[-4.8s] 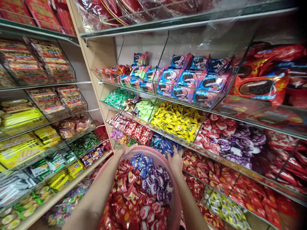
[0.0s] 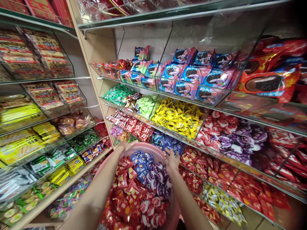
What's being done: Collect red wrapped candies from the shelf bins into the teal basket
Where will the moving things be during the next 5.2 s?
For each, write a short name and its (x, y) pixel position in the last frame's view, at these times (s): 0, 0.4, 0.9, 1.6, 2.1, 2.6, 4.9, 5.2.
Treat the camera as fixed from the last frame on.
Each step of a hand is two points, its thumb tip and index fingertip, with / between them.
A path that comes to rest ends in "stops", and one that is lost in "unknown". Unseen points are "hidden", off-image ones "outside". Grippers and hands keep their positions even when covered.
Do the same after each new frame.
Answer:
blue wrapped candy: hidden (167, 150) (166, 153) (146, 160) hidden hidden hidden hidden
right hand: (172, 146)/(174, 148) (173, 142)/(173, 145) (172, 146)/(170, 150) (145, 162)/(143, 162) (157, 152)/(155, 150) (168, 149)/(171, 144) (164, 151)/(163, 150) (171, 152)/(168, 149)

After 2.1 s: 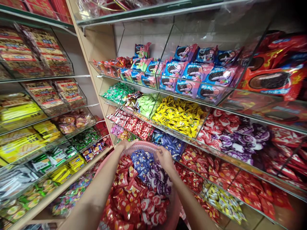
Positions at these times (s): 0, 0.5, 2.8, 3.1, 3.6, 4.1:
blue wrapped candy: hidden hidden hidden hidden (170, 148) (145, 155)
right hand: (157, 150)/(155, 149) (168, 148)/(172, 143) (165, 149)/(163, 149) (171, 151)/(168, 148) (170, 147)/(167, 148) (149, 156)/(149, 159)

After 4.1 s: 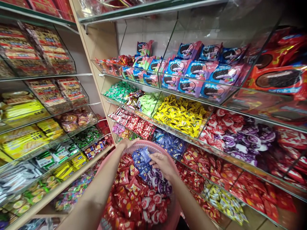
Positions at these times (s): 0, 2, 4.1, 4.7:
right hand: (150, 155)/(150, 158) (158, 142)/(162, 139) (148, 149)/(149, 150) (149, 148)/(149, 149)

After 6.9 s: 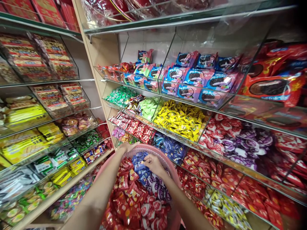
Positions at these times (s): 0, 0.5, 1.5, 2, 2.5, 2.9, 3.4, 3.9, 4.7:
blue wrapped candy: (142, 164) (141, 158) (142, 153) (140, 152) (135, 155) (141, 151) (135, 150) (132, 156) (137, 154)
right hand: (143, 162)/(145, 160) (142, 157)/(142, 157) (143, 150)/(141, 153) (140, 153)/(139, 149) (134, 155)/(135, 155) (141, 151)/(143, 152) (136, 152)/(137, 151) (133, 157)/(134, 156) (141, 153)/(139, 153)

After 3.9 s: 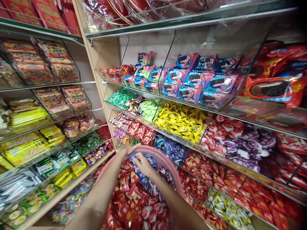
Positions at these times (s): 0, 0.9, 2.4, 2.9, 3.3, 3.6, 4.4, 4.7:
blue wrapped candy: hidden hidden (156, 151) (143, 158) (143, 157) hidden hidden hidden
right hand: (135, 158)/(135, 158) (142, 155)/(140, 154) (161, 151)/(161, 156) (145, 156)/(147, 161) (146, 157)/(148, 163) (166, 152)/(165, 153) (178, 153)/(175, 152) (175, 148)/(175, 149)

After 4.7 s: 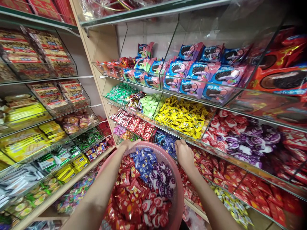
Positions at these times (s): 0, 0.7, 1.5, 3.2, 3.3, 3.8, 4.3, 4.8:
blue wrapped candy: (176, 144) (153, 154) hidden hidden hidden hidden hidden hidden
right hand: (176, 144)/(175, 145) (156, 150)/(157, 153) (160, 150)/(154, 147) (148, 157)/(151, 157) (147, 156)/(150, 156) (163, 149)/(162, 149) (171, 151)/(172, 147) (176, 151)/(173, 147)

